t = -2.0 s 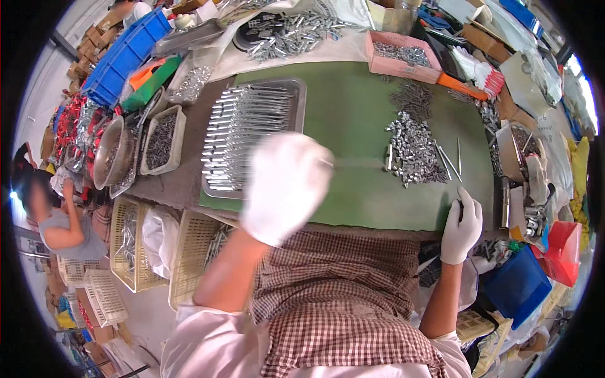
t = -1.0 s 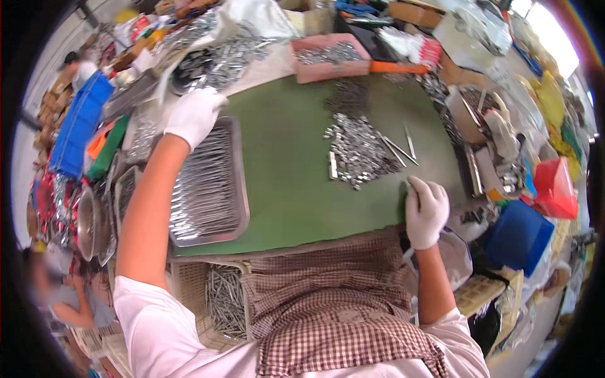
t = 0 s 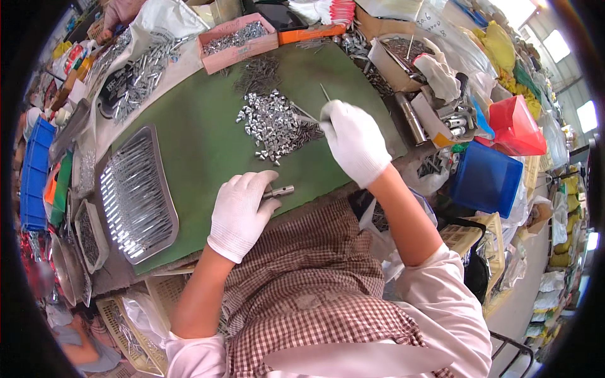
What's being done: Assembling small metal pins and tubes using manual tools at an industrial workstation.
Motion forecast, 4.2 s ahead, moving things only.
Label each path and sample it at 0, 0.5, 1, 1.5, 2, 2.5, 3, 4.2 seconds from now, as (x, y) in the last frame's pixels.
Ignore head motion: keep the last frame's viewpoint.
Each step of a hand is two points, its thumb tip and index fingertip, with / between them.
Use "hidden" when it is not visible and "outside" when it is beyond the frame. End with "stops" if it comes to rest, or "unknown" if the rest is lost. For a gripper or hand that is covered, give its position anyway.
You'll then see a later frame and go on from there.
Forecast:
short metal tube: (280, 192) (281, 188) (291, 188) (293, 193) (298, 187) (303, 182) hidden hidden
thin metal pin: (308, 117) (312, 180) (307, 181) (313, 180) (300, 185) (317, 175) (302, 180) (301, 177)
left hand: (274, 204)/(271, 179) (273, 196)/(273, 175) (285, 197)/(284, 192) (286, 201)/(286, 196) (291, 195)/(290, 197) (305, 186)/(297, 185) (305, 187)/(297, 188) (308, 190)/(297, 192)
right hand: (326, 125)/(327, 122) (332, 183)/(326, 176) (325, 179)/(322, 174) (315, 150)/(316, 145) (316, 143)/(315, 135) (322, 136)/(322, 129) (317, 179)/(312, 172) (314, 177)/(314, 173)

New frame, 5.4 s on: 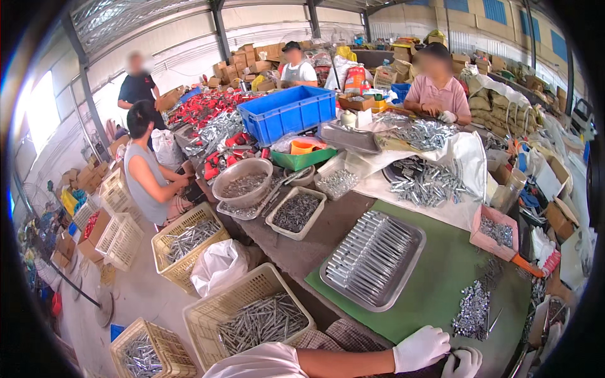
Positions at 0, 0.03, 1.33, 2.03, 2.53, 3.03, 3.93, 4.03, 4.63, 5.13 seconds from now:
short metal tube: hidden hidden hidden hidden (443, 354) (419, 298) (372, 208) hidden hidden hidden
thin metal pin: (453, 351) (453, 350) hidden hidden (457, 357) (433, 304) (385, 220) hidden hidden hidden
left hand: (442, 357)/(440, 353) (442, 356)/(439, 352) (441, 356)/(439, 352) (442, 356)/(437, 355) (437, 358)/(446, 351) (407, 273)/(409, 268) (373, 208)/(375, 208) (373, 206)/(377, 205) (423, 203)/(422, 202) (428, 195)/(423, 190)
right hand: (454, 355)/(457, 353) (455, 355)/(457, 353) (451, 358)/(456, 350) (453, 361)/(461, 352) (481, 346)/(485, 342) (483, 351)/(487, 346) (481, 350)/(484, 346) (480, 349)/(483, 345) (476, 348)/(480, 345) (473, 349)/(477, 347)

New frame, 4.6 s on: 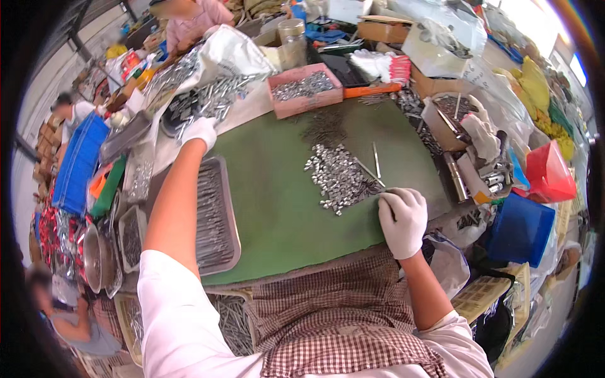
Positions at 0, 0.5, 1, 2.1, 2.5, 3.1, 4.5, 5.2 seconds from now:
short metal tube: hidden hidden hidden (320, 250) (328, 242) (336, 242) stops
thin metal pin: (376, 160) (376, 160) (376, 160) (375, 152) (375, 150) (356, 227) (357, 228) (340, 240)
left hand: (214, 127)/(215, 126) (219, 114)/(214, 113) (252, 206)/(255, 202) (314, 257)/(314, 247) (321, 256)/(321, 245) (332, 252)/(330, 241) stops
right hand: (384, 202)/(384, 197) (381, 206)/(382, 201) (359, 204)/(359, 198) (358, 174)/(357, 173) (383, 167)/(374, 166) (373, 228)/(362, 223) (365, 196)/(363, 193) (348, 241)/(344, 236)

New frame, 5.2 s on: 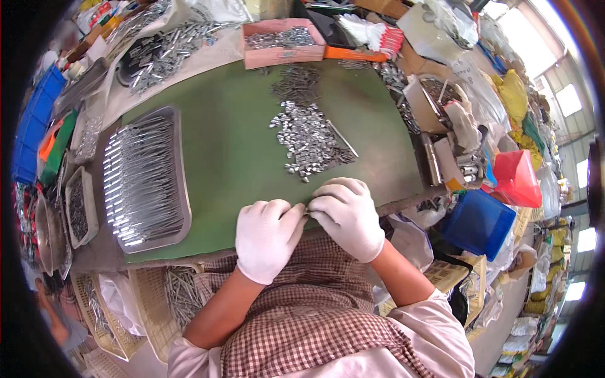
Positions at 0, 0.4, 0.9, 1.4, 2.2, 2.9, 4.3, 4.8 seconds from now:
short metal tube: (304, 212) (309, 213) (309, 209) (320, 211) (125, 131) hidden hidden hidden
thin metal pin: (310, 211) (315, 213) (321, 202) (333, 206) (146, 124) hidden hidden hidden
white rag with red trim: (463, 125) (463, 125) (463, 125) (463, 125) (463, 125) (460, 112) (226, 200) (342, 191)
left hand: (299, 221)/(300, 210) (307, 221)/(306, 209) (301, 219)/(302, 208) (312, 217)/(310, 214) (119, 134)/(122, 130) (73, 185)/(70, 165) (249, 283)/(257, 273) (255, 281)/(261, 272)
right hand: (316, 212)/(313, 206) (324, 216)/(318, 202) (333, 214)/(327, 193) (369, 180)/(370, 167) (362, 185)/(361, 173) (456, 123)/(471, 109) (236, 200)/(231, 197) (354, 193)/(351, 188)

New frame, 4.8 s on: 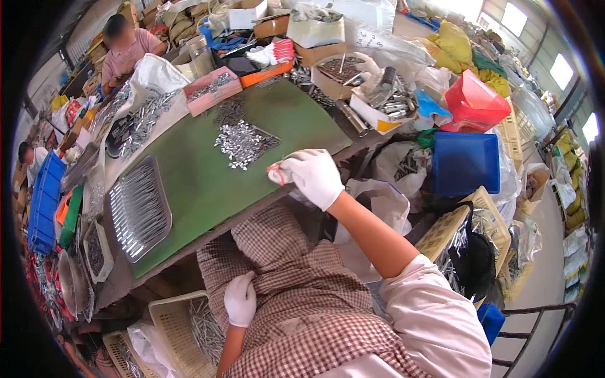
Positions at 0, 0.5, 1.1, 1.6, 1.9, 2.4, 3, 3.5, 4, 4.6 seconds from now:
white rag with red trim: (280, 174) (349, 75) (362, 71) stops
black waist bag with straps: (475, 263) (475, 263) (475, 263) (473, 259) (475, 260) (504, 175) (377, 50) (476, 38) (549, 128) (523, 96)
small dark bottle: (383, 88) (383, 88) (383, 88) (383, 88) (383, 88) (383, 88) (383, 88) (383, 88) (386, 71) (351, 63)
left hand: (250, 284)/(252, 274) (272, 256)/(270, 249) (244, 245)/(247, 231) (220, 270)/(217, 256) (219, 273)/(216, 259) (227, 278)/(223, 266) (230, 286)/(225, 275) (266, 242)/(274, 226) (390, 88)/(390, 78) (363, 79)/(361, 64)
right hand: (291, 172)/(286, 169) (360, 88)/(361, 77) (416, 195)/(416, 186) (489, 247)/(497, 249) (486, 267)/(491, 262) (524, 188)/(525, 183) (393, 36)/(394, 34) (504, 36)/(507, 32) (580, 152)/(583, 145) (554, 106)/(557, 99)

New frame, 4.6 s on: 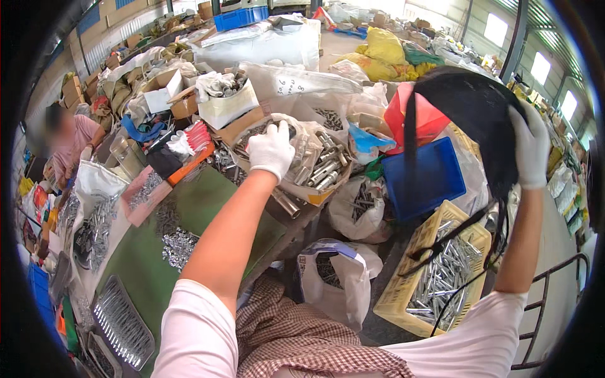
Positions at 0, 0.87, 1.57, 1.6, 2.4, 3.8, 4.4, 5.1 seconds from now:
black waist bag with straps: (475, 113) (282, 130) (293, 131) stops
small dark bottle: (274, 129) (230, 169) (361, 117) (350, 118) (227, 292) (245, 309) (377, 249) (338, 150)
left hand: (290, 143)/(285, 126) (230, 180)/(223, 155) (249, 323)/(255, 312) (243, 328)/(249, 317) (221, 369)/(212, 366) (253, 327)/(241, 313) (242, 321)/(240, 310) (217, 345)/(211, 336)
right hand: (516, 110)/(517, 98) (284, 113)/(289, 106) (354, 115)/(361, 102) (339, 122)/(345, 102) (227, 300)/(227, 274) (247, 324)/(231, 306) (378, 240)/(373, 235) (335, 157)/(339, 142)

